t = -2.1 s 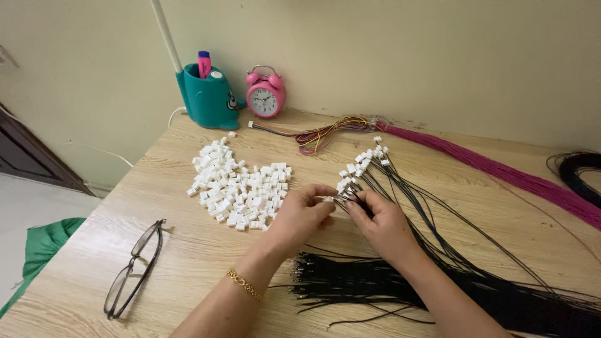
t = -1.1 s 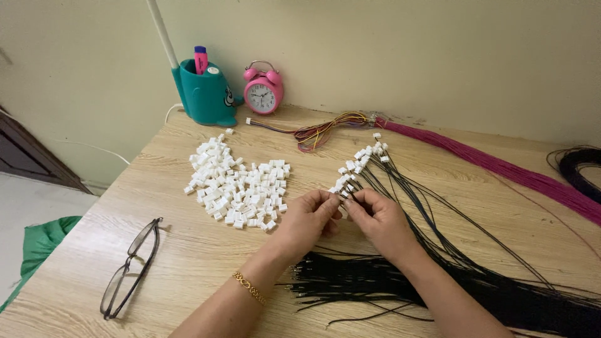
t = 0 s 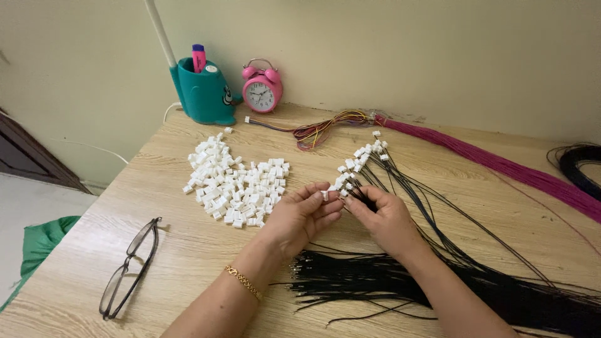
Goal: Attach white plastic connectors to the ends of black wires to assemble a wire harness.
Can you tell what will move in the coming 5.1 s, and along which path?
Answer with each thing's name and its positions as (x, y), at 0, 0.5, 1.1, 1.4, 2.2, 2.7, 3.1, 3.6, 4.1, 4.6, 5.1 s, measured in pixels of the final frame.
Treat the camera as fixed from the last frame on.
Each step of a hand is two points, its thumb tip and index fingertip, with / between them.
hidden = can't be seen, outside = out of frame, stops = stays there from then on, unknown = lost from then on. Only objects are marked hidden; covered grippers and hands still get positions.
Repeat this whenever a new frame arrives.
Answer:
left hand: (320, 195)/(328, 187) (326, 196)/(332, 189) (329, 200)/(335, 193) (329, 201)/(334, 194) (333, 202)/(338, 196) (325, 192)/(325, 185) (281, 210)/(290, 195) (285, 203)/(290, 204) (333, 196)/(336, 190) (332, 199)/(336, 198) (324, 200)/(331, 190)
right hand: (345, 199)/(344, 199) (342, 207)/(345, 208) (345, 208)/(351, 210) (346, 207)/(352, 210) (343, 202)/(347, 202) (334, 215)/(331, 212) (349, 200)/(348, 199) stops

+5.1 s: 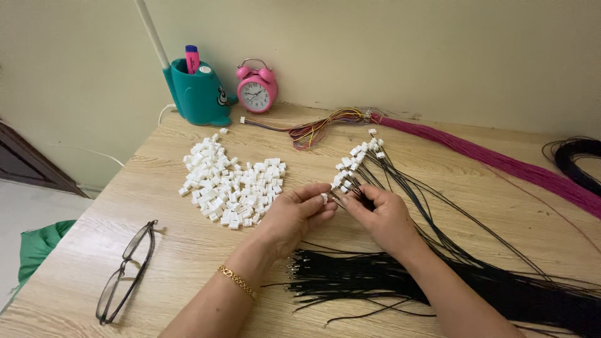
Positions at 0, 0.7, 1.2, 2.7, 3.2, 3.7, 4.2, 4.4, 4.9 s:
left hand: (321, 199)/(328, 189) (323, 197)/(327, 190) (324, 200)/(327, 190) (333, 201)/(333, 191) (303, 187)/(310, 167) (269, 226)/(275, 214) (295, 205)/(299, 202) (302, 207)/(300, 198) (322, 198)/(318, 192)

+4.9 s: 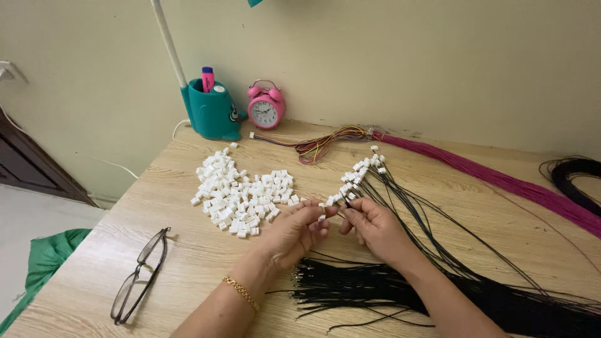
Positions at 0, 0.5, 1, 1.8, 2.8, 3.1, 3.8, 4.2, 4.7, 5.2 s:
white plastic connector: (322, 217) hidden hidden (328, 211) (332, 212) (333, 212) (331, 202) hidden hidden hidden
left hand: (326, 210)/(322, 204) (334, 218)/(339, 208) (338, 213)/(338, 213) (327, 213)/(332, 203) (330, 214)/(334, 205) (332, 214)/(336, 206) (324, 202)/(327, 195) (320, 209)/(324, 190) (338, 204)/(337, 197) (336, 206)/(337, 207)
right hand: (346, 210)/(340, 210) (344, 215)/(338, 216) (345, 213)/(341, 215) (346, 214)/(347, 211) (342, 221)/(345, 216) (343, 219)/(345, 213) (339, 218)/(333, 216) (365, 199)/(360, 199) (347, 214)/(342, 215) (346, 210)/(344, 211)

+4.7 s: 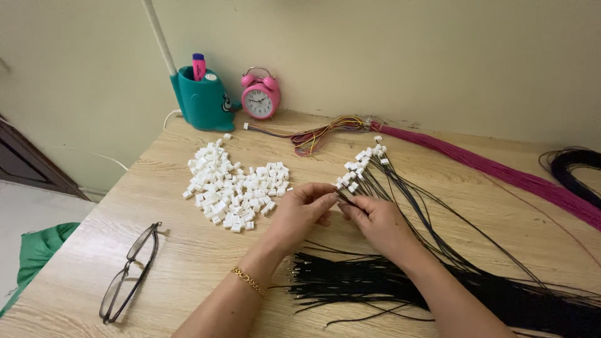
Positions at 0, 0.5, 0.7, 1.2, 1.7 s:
left hand: (335, 197)/(333, 190) (333, 199)/(333, 200) (333, 198)/(335, 194) (320, 192)/(327, 186) (320, 200)/(327, 188)

